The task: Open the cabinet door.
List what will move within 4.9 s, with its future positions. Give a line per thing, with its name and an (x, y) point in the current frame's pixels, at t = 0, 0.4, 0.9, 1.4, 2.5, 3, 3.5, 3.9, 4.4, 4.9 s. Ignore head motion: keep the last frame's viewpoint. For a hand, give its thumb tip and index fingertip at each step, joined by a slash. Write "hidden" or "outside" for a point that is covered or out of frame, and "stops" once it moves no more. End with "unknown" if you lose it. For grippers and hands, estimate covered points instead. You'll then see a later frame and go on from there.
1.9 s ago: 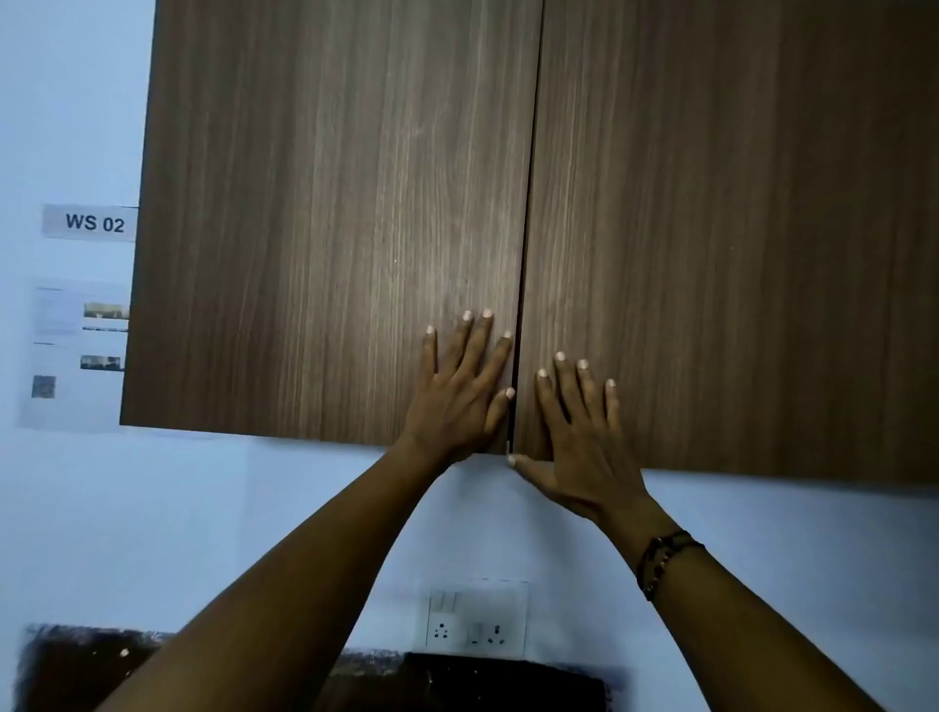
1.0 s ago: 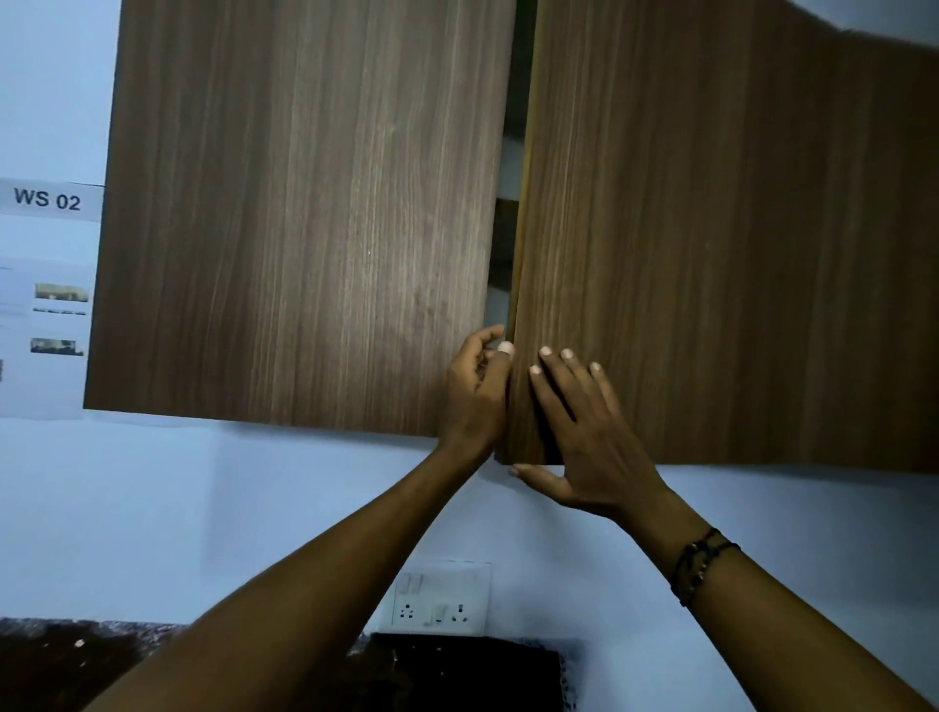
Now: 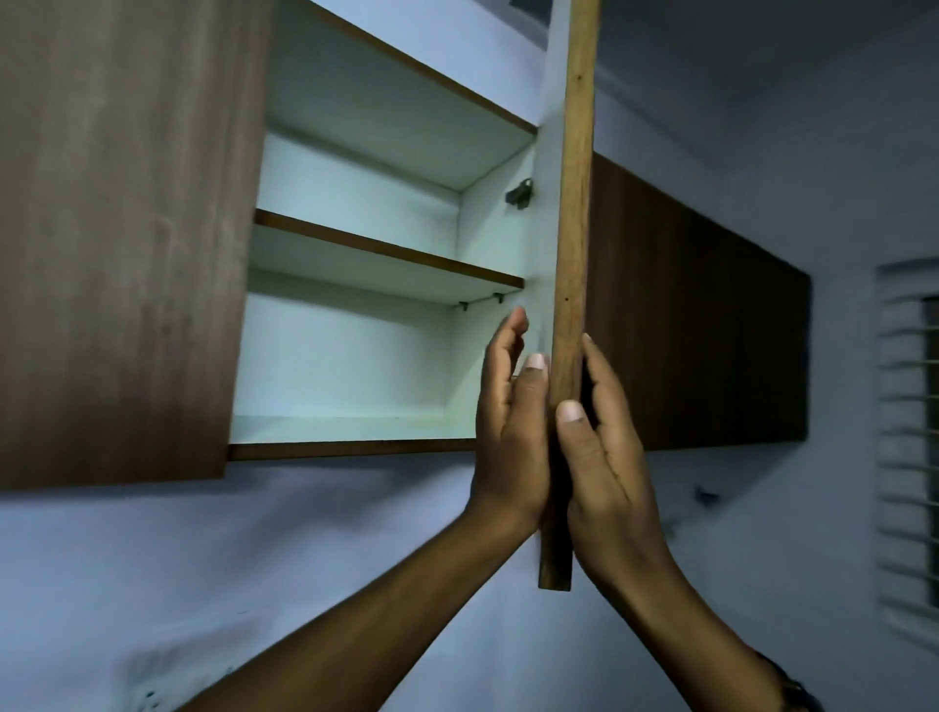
wooden cabinet door with white inner face: (560, 279) (655, 279) (698, 280) (712, 289) (484, 271) (484, 271) (484, 271) hidden hidden hidden
wooden cabinet door with white inner face: (117, 228) (117, 228) (117, 228) (117, 228) (117, 228) outside outside hidden hidden hidden
left hand: (536, 356)/(528, 306) (731, 374)/(706, 309) (856, 440)/(822, 377) (857, 450)/(827, 386) (219, 406)/(229, 359) (206, 405)/(216, 344) (167, 393)/(152, 304) outside unknown
right hand: (564, 403)/(576, 331) (768, 399)/(744, 347) (893, 443)/(844, 443) (883, 455)/(858, 438) (231, 404)/(235, 358) (220, 392)/(249, 349) (169, 380)/(163, 370) outside unknown

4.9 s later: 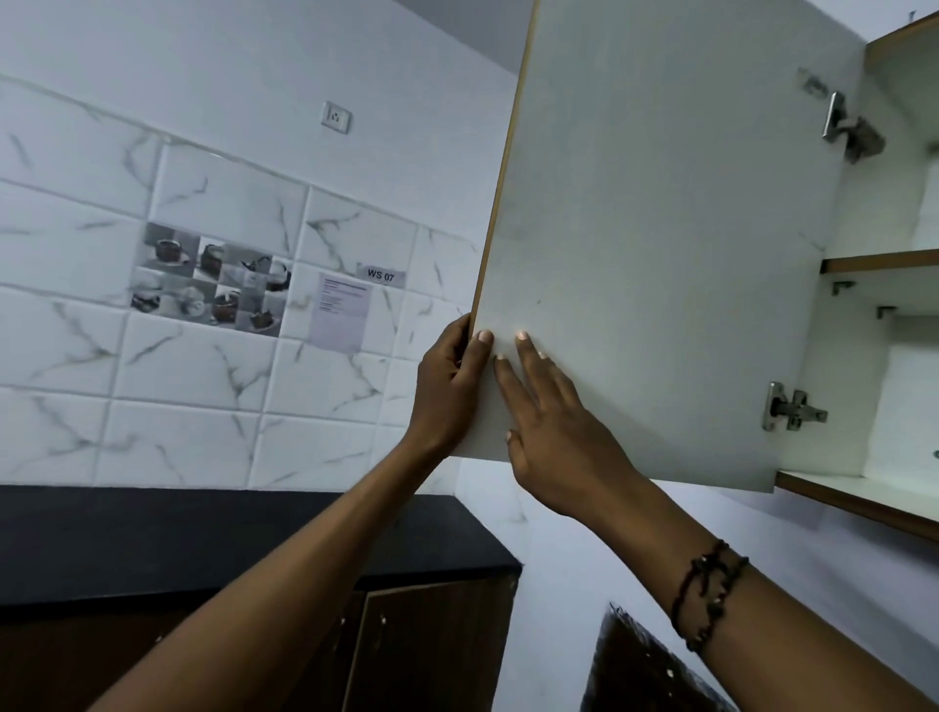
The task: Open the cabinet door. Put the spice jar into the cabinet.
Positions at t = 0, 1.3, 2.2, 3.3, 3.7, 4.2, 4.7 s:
wooden cabinet door with white inner face: (660, 250) hidden hidden hidden hidden (597, 299) (597, 299)
grey-lidded jar of yellow-brown spice: hidden outside outside outside outside (825, 683) (894, 442)
left hand: (482, 334)/(491, 318) outside outside outside outside (759, 626)/(771, 638) (844, 438)/(845, 408)
right hand: (510, 423)/(499, 350) outside outside outside outside (838, 711)/(879, 659) (914, 456)/outside

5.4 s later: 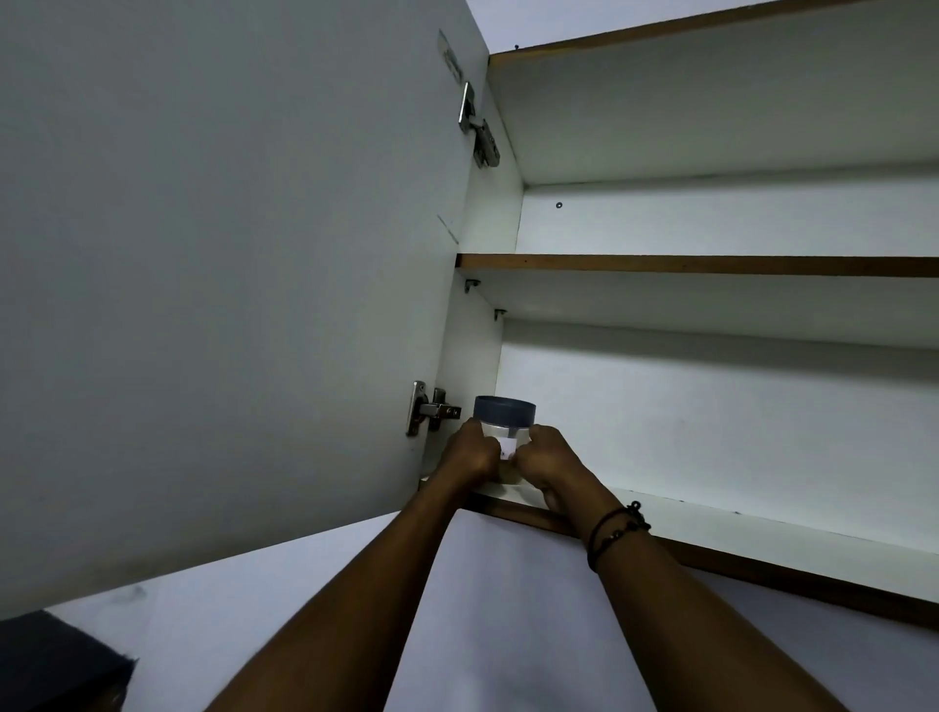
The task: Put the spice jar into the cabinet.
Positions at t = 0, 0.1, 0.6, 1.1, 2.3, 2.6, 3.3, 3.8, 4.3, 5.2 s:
steel-lidded jar of orange chilli powder: hidden hidden hidden hidden hidden hidden outside outside (561, 527) (556, 447)
left hand: (491, 447)/(495, 435) (491, 448)/(492, 434) (487, 451)/(502, 438) outside outside outside outside outside (510, 521)/(527, 495) (533, 451)/(544, 431)
right hand: (503, 464)/(509, 445) (500, 469)/(507, 450) (513, 454)/(503, 454) outside unknown

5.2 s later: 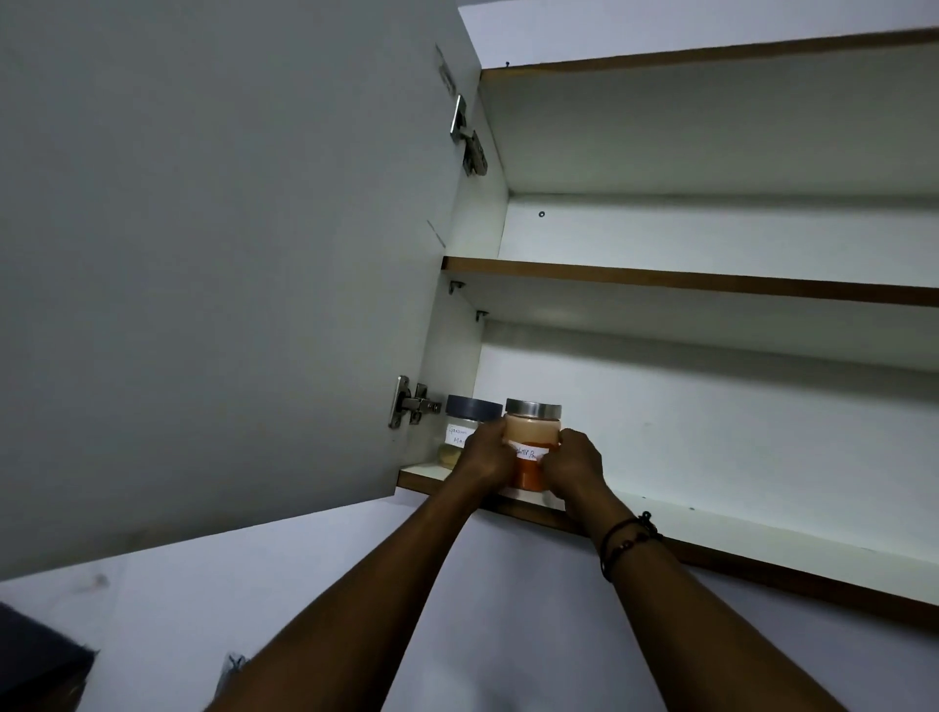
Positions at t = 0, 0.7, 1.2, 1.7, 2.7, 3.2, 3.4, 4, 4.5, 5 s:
grey-lidded jar of black pepper: outside outside outside outside outside outside outside outside (602, 551) (613, 443)
left hand: (508, 446)/(519, 428) (518, 490)/(536, 483) outside outside outside outside outside (525, 666)/(507, 654) (561, 527)/(560, 501) (592, 433)/(584, 426)
right hand: (543, 456)/(555, 441) (534, 501)/(524, 486) outside outside outside outside outside outside/(585, 684) (630, 562)/(648, 544) (652, 447)/(639, 443)

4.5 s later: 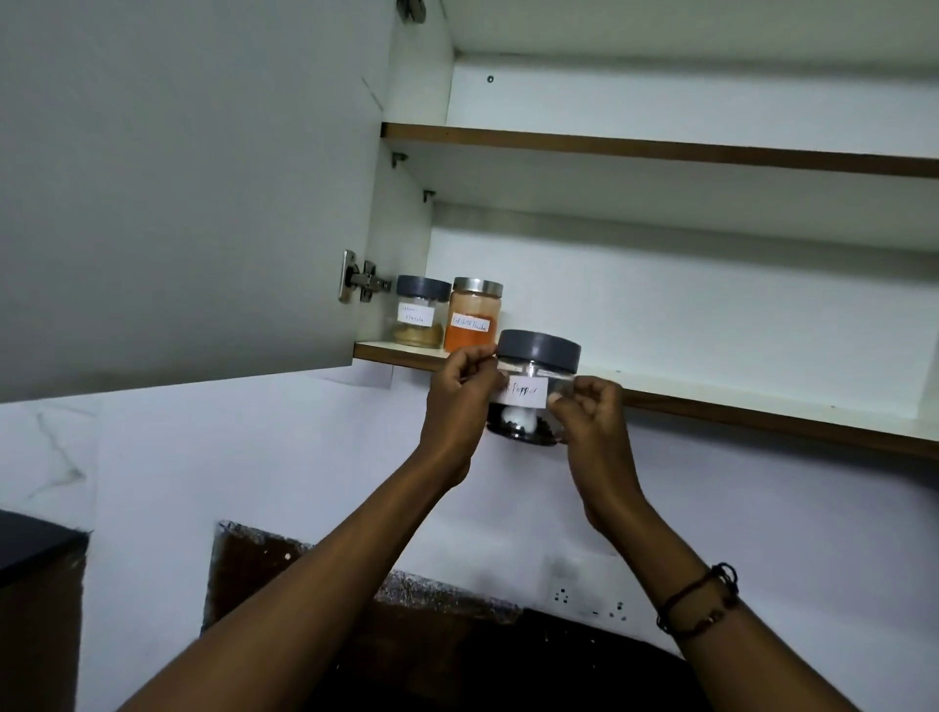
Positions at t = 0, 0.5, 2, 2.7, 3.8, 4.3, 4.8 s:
grey-lidded jar of black pepper: (531, 388) (548, 306) (529, 325) stops
steel-lidded jar of brown spice: outside outside outside outside outside outside (611, 428)
left hand: (498, 373)/(499, 353) (530, 297)/(524, 293) (559, 536)/(582, 527) outside outside (505, 696)/(517, 705) (557, 402)/(572, 380)
right hand: (553, 394)/(568, 380) (581, 307)/(571, 306) (564, 549)/(556, 524) outside outside outside (631, 432)/(654, 388)

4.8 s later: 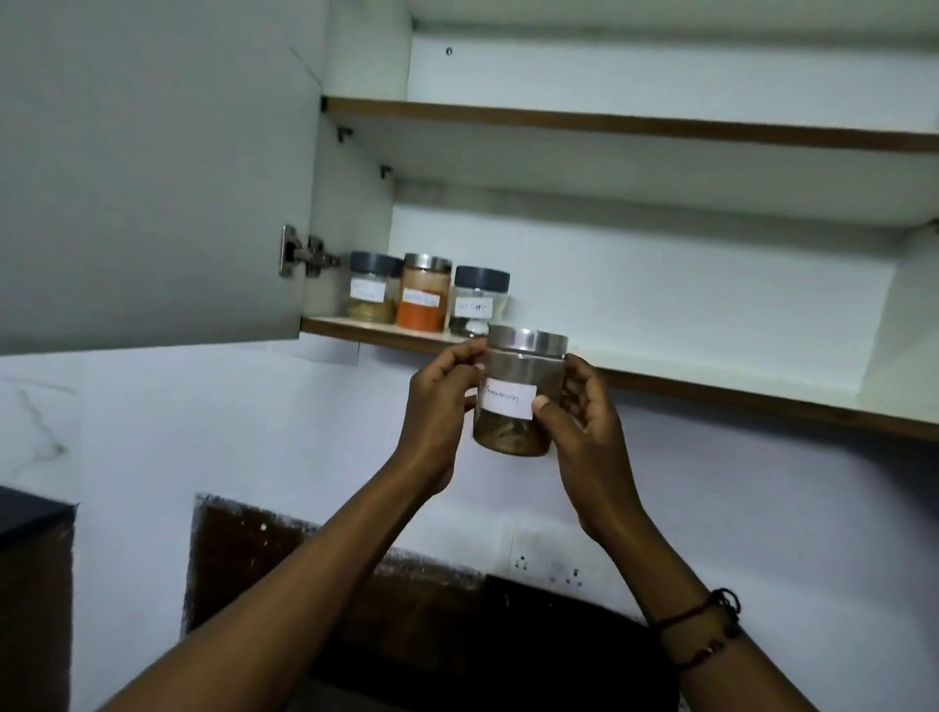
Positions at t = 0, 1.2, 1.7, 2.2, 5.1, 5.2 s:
steel-lidded jar of brown spice: (518, 392) (536, 304) stops
steel-lidded jar of cinnamon: outside outside outside outside (621, 408) (626, 378)
left hand: (474, 369)/(490, 348) (525, 314)/(524, 320) (539, 466)/(556, 450) outside (586, 359)/(590, 370) (587, 345)/(594, 349)
right hand: (537, 396)/(560, 354) (550, 322)/(551, 321) (552, 468)/(552, 439) outside unknown

